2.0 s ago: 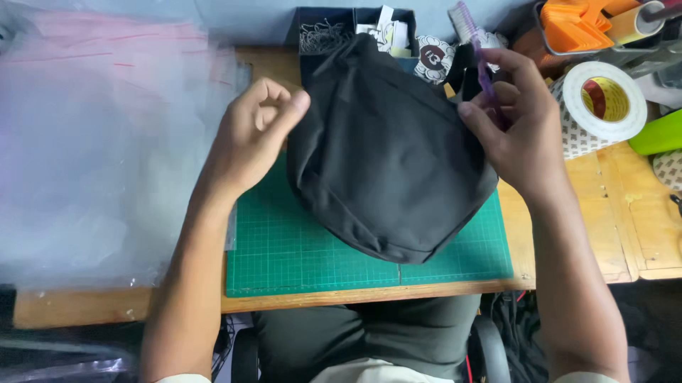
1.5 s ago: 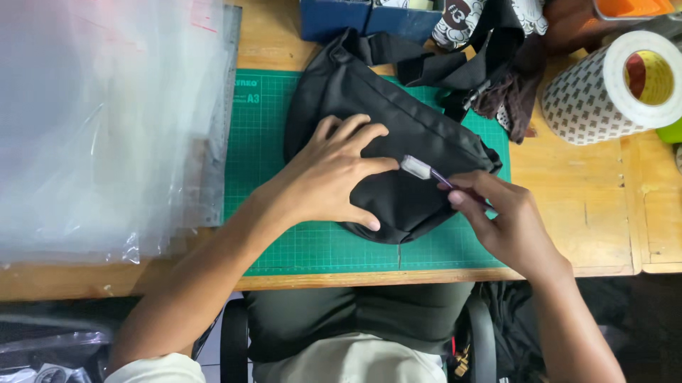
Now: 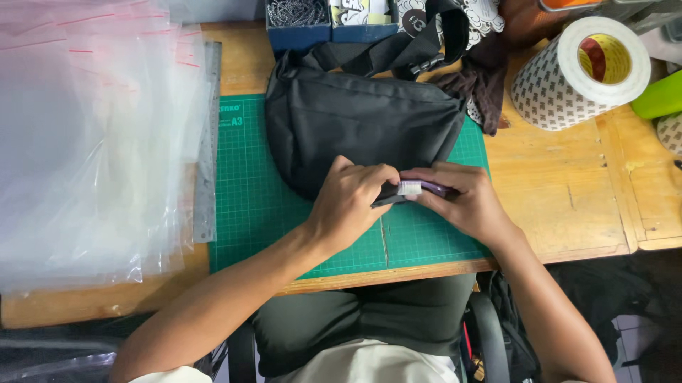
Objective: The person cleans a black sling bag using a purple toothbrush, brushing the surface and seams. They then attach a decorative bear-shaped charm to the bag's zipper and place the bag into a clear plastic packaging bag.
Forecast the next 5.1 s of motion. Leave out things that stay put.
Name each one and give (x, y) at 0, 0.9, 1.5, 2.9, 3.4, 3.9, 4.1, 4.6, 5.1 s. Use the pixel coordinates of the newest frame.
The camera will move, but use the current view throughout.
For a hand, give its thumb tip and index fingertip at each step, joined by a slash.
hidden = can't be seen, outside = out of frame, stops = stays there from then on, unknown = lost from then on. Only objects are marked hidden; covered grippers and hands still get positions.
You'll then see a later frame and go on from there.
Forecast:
black sling bag: (362, 130) (365, 141) (366, 144) (359, 153) (355, 154) (359, 153) (361, 153) (358, 154) (365, 156)
purple toothbrush: (433, 188) (505, 142) (474, 121) (459, 179) (505, 122) (500, 211) (515, 179) (470, 155) (472, 153)
left hand: (392, 190)/(399, 181) (377, 189)/(368, 137) (367, 223)/(365, 127) (374, 169)/(337, 142) (343, 155)/(333, 151) (352, 155)/(342, 147) (356, 148)/(344, 149) (344, 138)/(339, 152) (322, 117)/(321, 112)
right hand: (409, 195)/(407, 180) (483, 172)/(504, 134) (482, 121)/(485, 128) (479, 177)/(473, 177) (532, 124)/(522, 125) (518, 219)/(516, 223) (534, 188)/(526, 188) (490, 156)/(488, 156) (494, 152)/(484, 154)

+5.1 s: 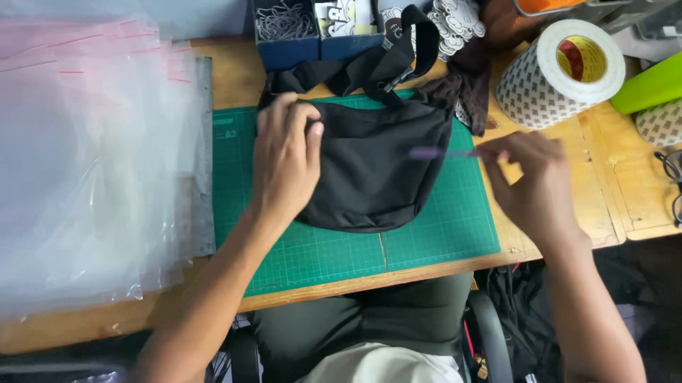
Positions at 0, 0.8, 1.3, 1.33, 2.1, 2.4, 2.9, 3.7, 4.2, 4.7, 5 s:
black sling bag: (360, 162) (350, 159) (367, 167) (367, 167) (364, 169) (364, 166) (359, 169) (367, 174) (368, 172) (367, 175) (363, 175)
purple toothbrush: (464, 153) (359, 137) (344, 144) (345, 144) (349, 138) (340, 145) (363, 93) (327, 138) (421, 140) (500, 97) (396, 148)
left hand: (317, 125)/(315, 121) (263, 150)/(264, 128) (297, 168)/(282, 175) (299, 170)/(281, 177) (280, 187)/(273, 192) (284, 191)/(277, 196) (297, 193)/(277, 194) (301, 184)/(296, 167) (295, 192)/(308, 157) (292, 193)/(301, 168) (291, 189)/(276, 177)
right hand: (484, 152)/(475, 154) (371, 135)/(369, 133) (360, 141)/(355, 138) (362, 141)/(357, 138) (367, 140)/(360, 134) (355, 138)/(350, 138) (383, 96)/(379, 96) (340, 139)/(339, 136) (434, 149)/(435, 142) (515, 104)/(513, 102) (408, 154)/(406, 146)

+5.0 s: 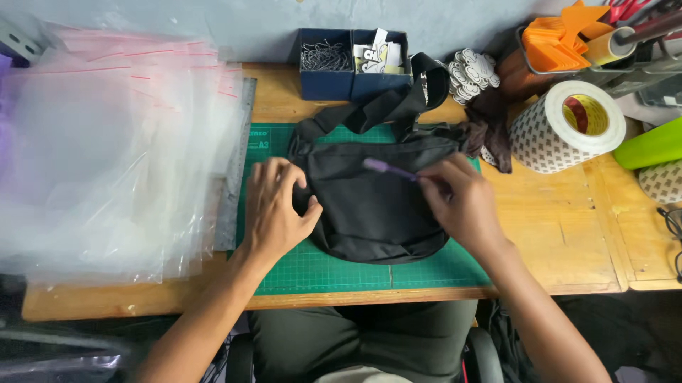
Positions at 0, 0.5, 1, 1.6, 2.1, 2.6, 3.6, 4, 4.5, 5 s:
black sling bag: (378, 197) (381, 195) (382, 198) (380, 197) (376, 196) (378, 196) (380, 202) (373, 197) (368, 179) (384, 206)
purple toothbrush: (410, 176) (423, 225) (470, 152) (384, 172) (369, 215) (342, 171) (359, 176) (292, 170) (483, 120) (485, 173)
left hand: (310, 203)/(300, 189) (318, 205)/(299, 208) (328, 223)/(304, 213) (307, 204)/(295, 215) (300, 201)/(293, 212) (313, 207)/(302, 216) (306, 192)/(297, 190) (245, 195)/(237, 155) (282, 176)/(253, 138) (309, 169)/(296, 154)
right hand: (421, 182)/(420, 175) (436, 222)/(434, 220) (490, 157)/(487, 154) (398, 174)/(397, 171) (381, 209)/(376, 207) (357, 166)/(355, 166) (360, 201)/(368, 181) (289, 199)/(299, 164) (457, 169)/(447, 137) (491, 180)/(491, 171)

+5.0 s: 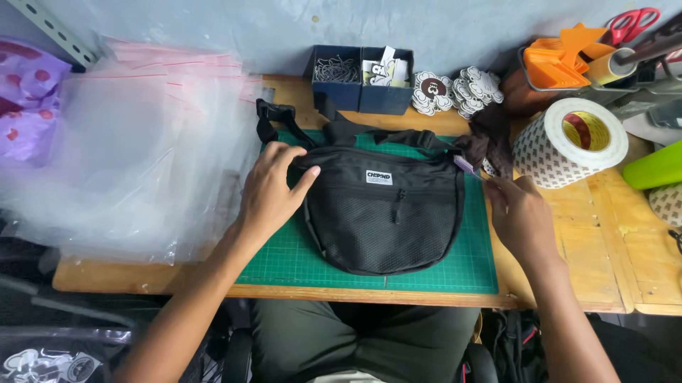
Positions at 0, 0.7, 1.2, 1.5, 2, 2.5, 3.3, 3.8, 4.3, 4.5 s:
black sling bag: (384, 207) (368, 210) (362, 224) stops
purple toothbrush: (485, 182) (471, 178) stops
left hand: (315, 169)/(304, 155) (277, 136)/(286, 112) (289, 149)/(285, 131) (254, 108)/(234, 100) (180, 104)/(178, 82) (189, 99)/(187, 90) (303, 147)/(316, 125) (316, 150)/(328, 116) (322, 151)/(323, 126) (329, 159)/(353, 122)
right hand: (492, 191)/(493, 182) (401, 166)/(406, 162) (416, 165)/(420, 143) (421, 171)/(416, 147) (462, 127)/(467, 158) (443, 144)/(440, 152) (415, 167)/(412, 152) (404, 166)/(405, 158) (401, 168)/(397, 171) (401, 164)/(396, 168)

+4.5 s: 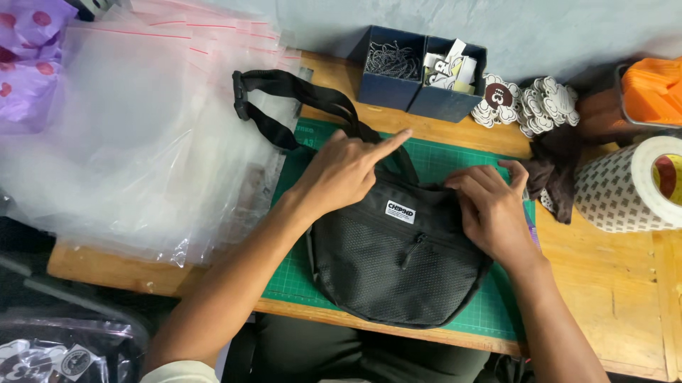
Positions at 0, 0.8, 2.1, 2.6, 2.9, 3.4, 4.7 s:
blue box of metal pins: (391, 67) (391, 67) (398, 79) (391, 72) stops
left hand: (369, 166)/(406, 129) (379, 180)/(378, 160) (369, 180)/(354, 161) (379, 168)/(357, 159) (384, 147)/(360, 137) (358, 165)/(347, 156) (375, 168)/(379, 155)
right hand: (455, 187)/(449, 191) (466, 191)/(454, 184) (420, 190)/(438, 177) (428, 187)/(448, 165) (429, 160)/(452, 149) (442, 183)/(459, 167) (448, 184)/(465, 175)

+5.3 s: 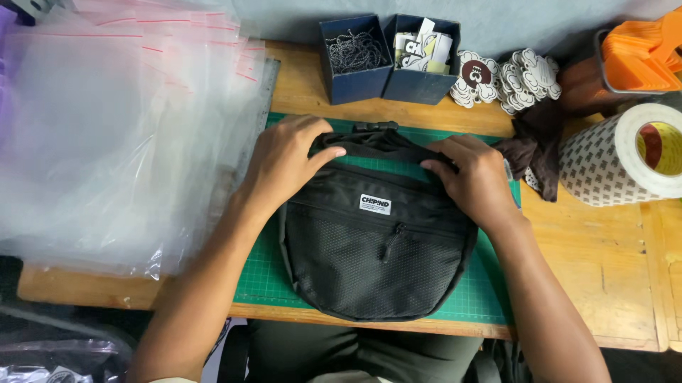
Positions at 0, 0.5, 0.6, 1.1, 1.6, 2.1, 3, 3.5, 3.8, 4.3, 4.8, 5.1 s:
left hand: (339, 151)/(331, 133) (335, 145)/(340, 141) (334, 146)/(343, 137) (364, 181)/(354, 176) (364, 191)/(360, 181) (345, 154)/(336, 130) (344, 165)/(349, 155) (337, 169)/(352, 163) (328, 145)/(348, 151) (343, 157)/(337, 161) (353, 185)/(360, 171) (371, 178)/(360, 173)
right hand: (423, 163)/(424, 148) (419, 172)/(433, 159) (420, 171)/(430, 156) (410, 170)/(414, 158) (416, 164)/(423, 154) (416, 164)/(422, 154) (419, 159)/(425, 150) (420, 158)/(426, 148) (417, 159)/(423, 150) (422, 157)/(428, 150) (424, 158)/(429, 150) (422, 185)/(420, 175)

